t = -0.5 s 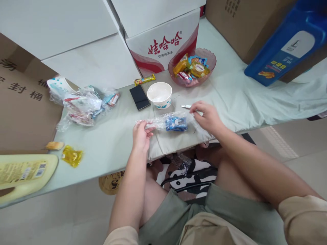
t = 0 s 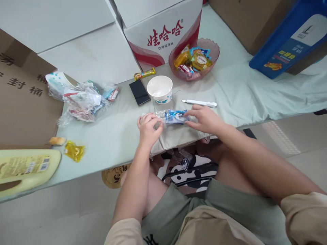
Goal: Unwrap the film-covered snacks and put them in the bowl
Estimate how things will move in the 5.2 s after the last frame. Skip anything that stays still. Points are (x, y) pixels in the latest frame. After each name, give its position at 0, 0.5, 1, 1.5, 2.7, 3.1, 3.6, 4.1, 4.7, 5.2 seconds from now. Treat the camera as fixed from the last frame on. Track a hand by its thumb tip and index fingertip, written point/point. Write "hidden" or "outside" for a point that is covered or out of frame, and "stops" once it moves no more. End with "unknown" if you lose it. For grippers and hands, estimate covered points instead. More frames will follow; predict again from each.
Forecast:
dark blue snack packet: (176, 117) (177, 122) (175, 124) (176, 127) (183, 61) (198, 56) (195, 73) stops
clear plastic film: (168, 118) (175, 132) (176, 137) (173, 140) (176, 126) (175, 127) (176, 127) (170, 127) (171, 131) (170, 123)
left hand: (161, 124)/(160, 122) (155, 131)/(155, 128) (161, 122)/(161, 125) (162, 116)/(158, 120) (154, 117)/(154, 119) (155, 117)/(155, 120) (156, 117)/(156, 120) (165, 135)/(156, 113) (148, 117)/(146, 116) (172, 153)/(182, 146)
right hand: (186, 121)/(184, 117) (185, 135)/(184, 140) (182, 125)/(180, 121) (175, 138)/(171, 117) (182, 56)/(189, 58) (197, 52)/(198, 53) (189, 67)/(185, 66) (178, 135)/(167, 128) (184, 137)/(171, 123) (183, 134)/(172, 118)

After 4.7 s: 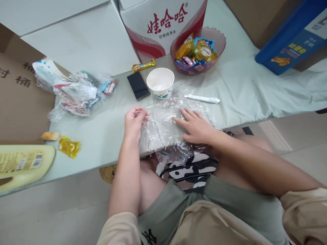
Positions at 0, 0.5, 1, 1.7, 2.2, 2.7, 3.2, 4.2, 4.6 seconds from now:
clear plastic film: (171, 127) (171, 119) (164, 120) (172, 114) (163, 117) (166, 123) (166, 129) (166, 122) (166, 123)
left hand: (147, 112)/(145, 111) (172, 150)/(182, 143) (142, 124)/(141, 126) (154, 128)/(153, 127) (135, 123)/(137, 128) (139, 127)/(139, 129) (142, 124)/(138, 117) (160, 114)/(158, 114) (145, 110)/(151, 115)
right hand: (184, 134)/(171, 118) (183, 130)/(172, 114) (192, 140)/(179, 118) (193, 104)/(194, 107) (186, 109)/(186, 111) (191, 115)/(193, 111) (192, 128)/(182, 112) (171, 113)/(166, 110) (176, 108)/(177, 109)

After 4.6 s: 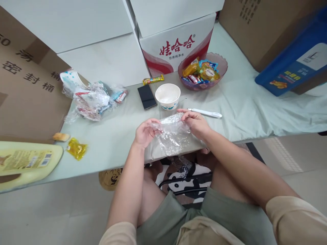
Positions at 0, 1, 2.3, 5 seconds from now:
clear plastic film: (171, 133) (171, 125) (173, 125) (169, 99)
clear plastic film: (119, 95) (119, 95) (119, 95) (113, 78)
left hand: (153, 120)/(158, 124) (163, 128)/(162, 120) (176, 121)/(172, 120) (117, 86)/(105, 84)
right hand: (181, 120)/(183, 121) (180, 122)/(175, 115) (175, 124)/(178, 118) (162, 139)/(161, 140)

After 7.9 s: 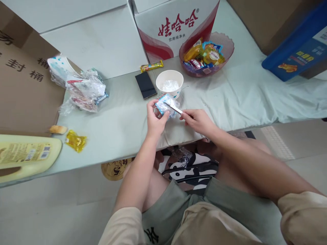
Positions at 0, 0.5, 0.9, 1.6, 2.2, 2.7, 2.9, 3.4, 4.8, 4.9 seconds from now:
white utility knife: (179, 111) (199, 99) (206, 100) stops
clear plastic film: (169, 106) (179, 110) (171, 112) (169, 113) (179, 119) (175, 120) (175, 123) (181, 123) (183, 123) (184, 122)
light blue snack packet: (166, 105) (176, 115) (177, 115) (183, 122) (183, 119) (186, 116) (191, 113) (227, 54) (228, 38) (226, 41)
brown snack packet: hidden hidden hidden (174, 112) (172, 114) (180, 117) (184, 115) (211, 62) (201, 63) (201, 63)
left hand: (170, 111)/(157, 102) (170, 108)/(164, 110) (162, 109)/(155, 108) (154, 113)/(150, 113) (155, 110)/(148, 112) (165, 126)/(166, 111) (158, 123)/(163, 111) (153, 119)/(158, 107) (156, 117)/(161, 106) (156, 117)/(161, 106)
right hand: (182, 115)/(181, 122) (203, 101)/(201, 100) (184, 120)/(180, 103) (197, 107)/(196, 106) (182, 136)/(180, 139) (182, 125)/(175, 107) (188, 121)/(180, 104) (209, 66)/(207, 60) (217, 51)/(230, 53) (219, 50)/(227, 53)

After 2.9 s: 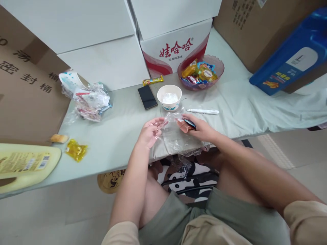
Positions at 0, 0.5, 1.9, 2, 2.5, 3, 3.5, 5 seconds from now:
clear plastic film: (175, 133) (181, 132) (183, 132) (183, 131) (171, 131) (169, 135) (167, 134) (172, 128)
light blue snack packet: (190, 123) (218, 74) (219, 60) (217, 63) (220, 67) stops
brown snack packet: (183, 125) (206, 80) (197, 79) stops
left hand: (159, 132)/(164, 121) (155, 129)/(159, 117) (157, 127)/(161, 116) (157, 127)/(161, 116) (156, 119)/(152, 118) (151, 130)/(150, 127) (135, 120)/(131, 123) (145, 126)/(140, 129)
right hand: (187, 130)/(180, 114) (204, 83)/(202, 78) (211, 69)/(221, 71) (212, 69)/(219, 72) (185, 151)/(177, 138) (183, 152)/(181, 153) (194, 136)/(191, 138) (199, 123)/(201, 120)

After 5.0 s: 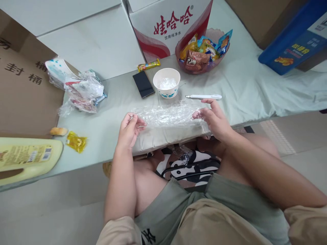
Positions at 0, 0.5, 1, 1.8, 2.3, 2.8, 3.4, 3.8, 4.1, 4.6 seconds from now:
clear plastic film: (170, 116) (165, 124) (165, 129) (167, 121) (172, 120) (176, 120) (170, 118) (172, 118) (170, 118) (175, 107)
left hand: (140, 115)/(137, 118) (139, 121)/(138, 121) (146, 119)/(140, 110) (140, 109)/(150, 104) (162, 112)/(160, 111) (160, 114)/(158, 111) (166, 116)/(163, 111) (167, 116)/(165, 114) (151, 110)/(154, 115) (159, 111)/(150, 108)
right hand: (198, 109)/(200, 106) (194, 124)/(185, 118) (189, 136)/(190, 135) (176, 111)/(180, 113) (180, 115)/(174, 108) (185, 105)/(184, 96) (177, 112)/(178, 108) (178, 113)/(176, 112) (186, 106)/(183, 110) (184, 106)/(187, 103)

